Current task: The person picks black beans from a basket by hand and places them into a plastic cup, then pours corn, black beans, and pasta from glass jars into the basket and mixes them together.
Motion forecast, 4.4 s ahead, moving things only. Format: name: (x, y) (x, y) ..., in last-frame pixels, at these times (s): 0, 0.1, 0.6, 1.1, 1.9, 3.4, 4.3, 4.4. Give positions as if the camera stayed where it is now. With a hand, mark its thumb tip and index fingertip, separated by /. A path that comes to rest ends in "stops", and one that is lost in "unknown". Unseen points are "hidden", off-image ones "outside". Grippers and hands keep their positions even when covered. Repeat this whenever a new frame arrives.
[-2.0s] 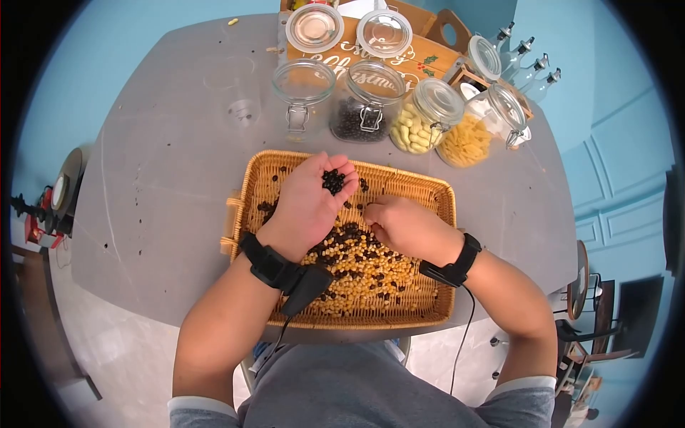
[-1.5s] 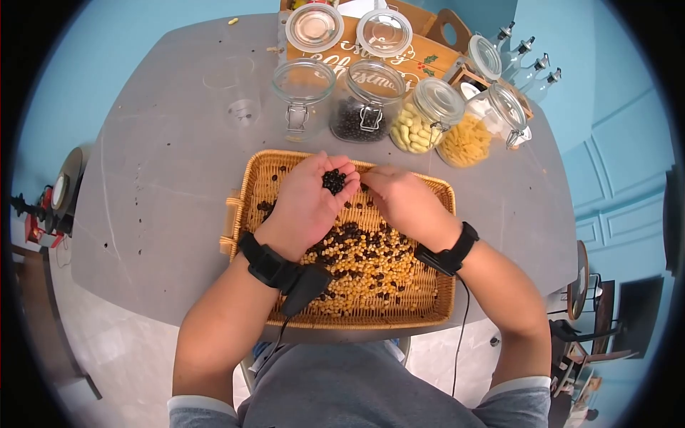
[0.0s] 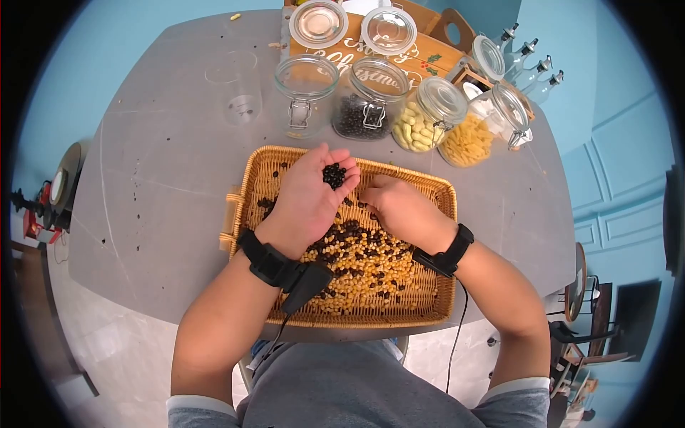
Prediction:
handful of black beans: (334, 175) (334, 175) (333, 175) (337, 178) (317, 161) (253, 179) (391, 163) (433, 145)
right hand: (378, 207)/(367, 200) (376, 203)/(367, 198) (367, 209)/(362, 203) (357, 175)/(353, 167) (362, 198)/(355, 178) (355, 197)/(348, 188) (406, 131)/(392, 128) (438, 105)/(434, 109)

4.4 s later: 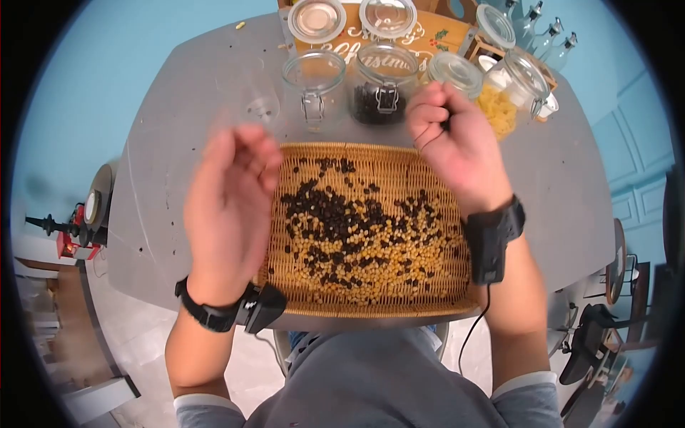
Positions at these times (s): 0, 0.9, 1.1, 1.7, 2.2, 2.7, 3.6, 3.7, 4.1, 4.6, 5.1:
glass lid of the black bean jar: (389, 16) (389, 16) (389, 16) (394, 13) (398, 11) (396, 12) (408, 52) (409, 50) (407, 51) (406, 56) (408, 56)
left hand: (214, 141)/(253, 133) (267, 238)/(280, 209) (297, 271)/(298, 241) outside (408, 4)/outside outside (393, 65)/(401, 63) (394, 65)/(401, 65) (391, 67)/(398, 65) (390, 72)/(393, 62) (392, 75)/(391, 63)
right hand: (444, 80)/(439, 84) (379, 36)/(378, 44) (375, 46)/(374, 50) (437, 201)/(432, 193) (421, 177)/(416, 164) (391, 119)/(384, 118) (409, 83)/(408, 86) (410, 73)/(408, 77) (406, 63)/(406, 71) (390, 94)/(398, 98) (384, 112)/(396, 121)

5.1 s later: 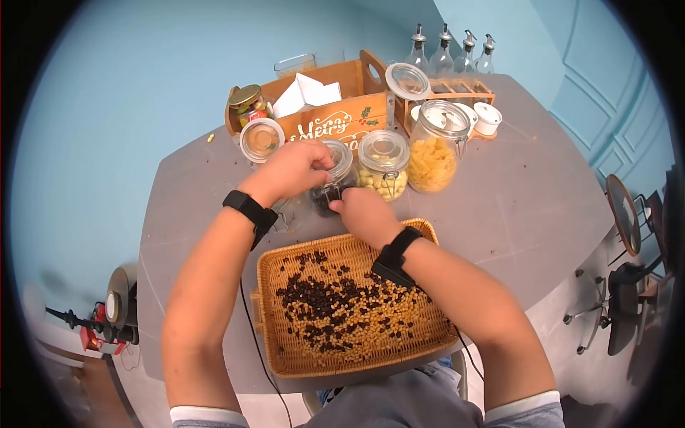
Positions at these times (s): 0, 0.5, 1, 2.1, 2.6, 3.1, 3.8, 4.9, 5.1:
glass lid of the pasta jar: (408, 81) (407, 80) (415, 74) (459, 114) (460, 113) (461, 114) (452, 121) (433, 123) (433, 123)
left hand: (326, 180)/(323, 169) (332, 179)/(323, 172) (338, 177)/(327, 172) (452, 138)/(472, 123) (452, 139)/(474, 129) (463, 129)/(471, 123) (465, 129)/(465, 120) (268, 309)/(278, 305) (269, 306)/(281, 302)
right hand: (332, 208)/(345, 211) (403, 73)/(414, 61) (419, 67)/(416, 60) (466, 155)/(465, 156) (477, 139)/(473, 144) (470, 148)/(470, 146) (448, 182)/(453, 186) (345, 292)/(332, 283) (340, 286)/(334, 284)

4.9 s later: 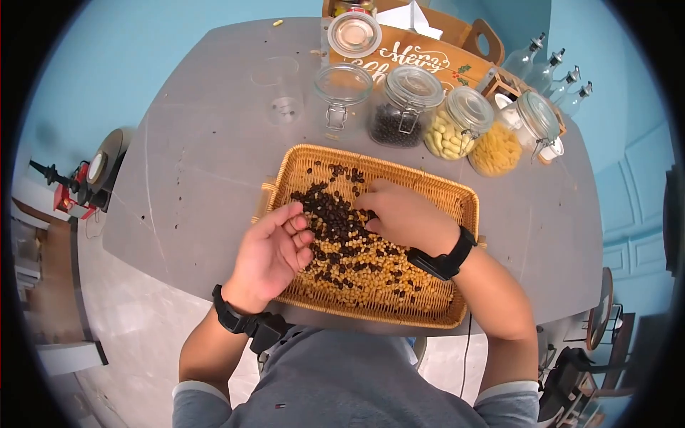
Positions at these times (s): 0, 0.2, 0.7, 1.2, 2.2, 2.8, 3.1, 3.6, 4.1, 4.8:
handful of dark brown beans: hidden hidden (345, 203) (306, 191) (320, 202) (314, 207) (328, 212) (326, 209) (314, 205) (318, 210)
left hand: (286, 207)/(300, 207) (287, 205)/(303, 206) (312, 184)/(349, 194) (282, 168)/(314, 171) (295, 173)/(329, 182) (292, 176)/(320, 181) (305, 177)/(337, 189) (308, 177)/(340, 187) (300, 177)/(326, 182) (305, 181)/(329, 186)
right hand: (374, 226)/(364, 209) (371, 217)/(366, 212) (353, 205)/(345, 201) (356, 213)/(346, 201) (359, 186)/(346, 175) (362, 194)/(357, 189) (355, 191)/(349, 187) (339, 204)/(327, 194) (361, 192)/(356, 186) (377, 199)/(369, 192)

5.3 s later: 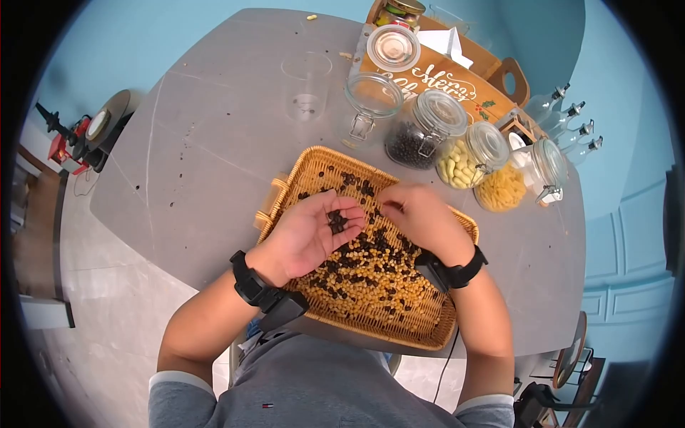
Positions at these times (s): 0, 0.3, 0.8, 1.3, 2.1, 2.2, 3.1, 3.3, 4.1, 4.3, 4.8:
handful of dark brown beans: (337, 221) (337, 222) (334, 223) (335, 222) (343, 228) (337, 223) (333, 221) (331, 217) (320, 212) stops
left hand: (331, 190)/(356, 204) (330, 189)/(354, 204) (330, 190)/(352, 204) (329, 190)/(354, 204) (337, 194)/(362, 209) (332, 192)/(356, 206) (325, 188)/(349, 200) (322, 187)/(348, 198) (308, 182)/(332, 188) stops
right hand: (386, 209)/(382, 200) (381, 218)/(379, 212) (383, 219)/(380, 212) (390, 225)/(384, 215) (373, 224)/(369, 217) (380, 218)/(376, 210) (372, 217)/(374, 213) (372, 213)/(371, 206) (364, 218)/(358, 211) (365, 217)/(361, 210) (358, 208)/(357, 202)

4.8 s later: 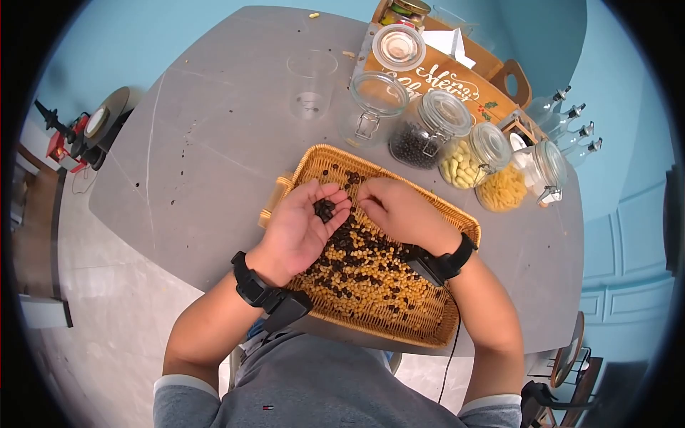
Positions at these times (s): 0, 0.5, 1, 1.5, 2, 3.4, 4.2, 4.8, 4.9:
handful of dark brown beans: (324, 210) (315, 197) (324, 208) (325, 205) (315, 198) (322, 202) (308, 191) (320, 200) (326, 202)
left hand: (312, 180)/(334, 186) (296, 171)/(322, 174) (305, 176)/(332, 183) (311, 180)/(340, 187) (293, 172)/(324, 174) (298, 173)/(329, 176) (284, 171)/(312, 167) (295, 173)/(326, 173) (303, 176)/(335, 177)
right hand: (363, 206)/(362, 201) (347, 234)/(339, 219) (369, 192)/(357, 193) (373, 192)/(364, 186) (357, 221)/(348, 212) (360, 193)/(351, 187) (348, 212)/(341, 206) (352, 191)/(347, 187) (347, 194)/(342, 189)

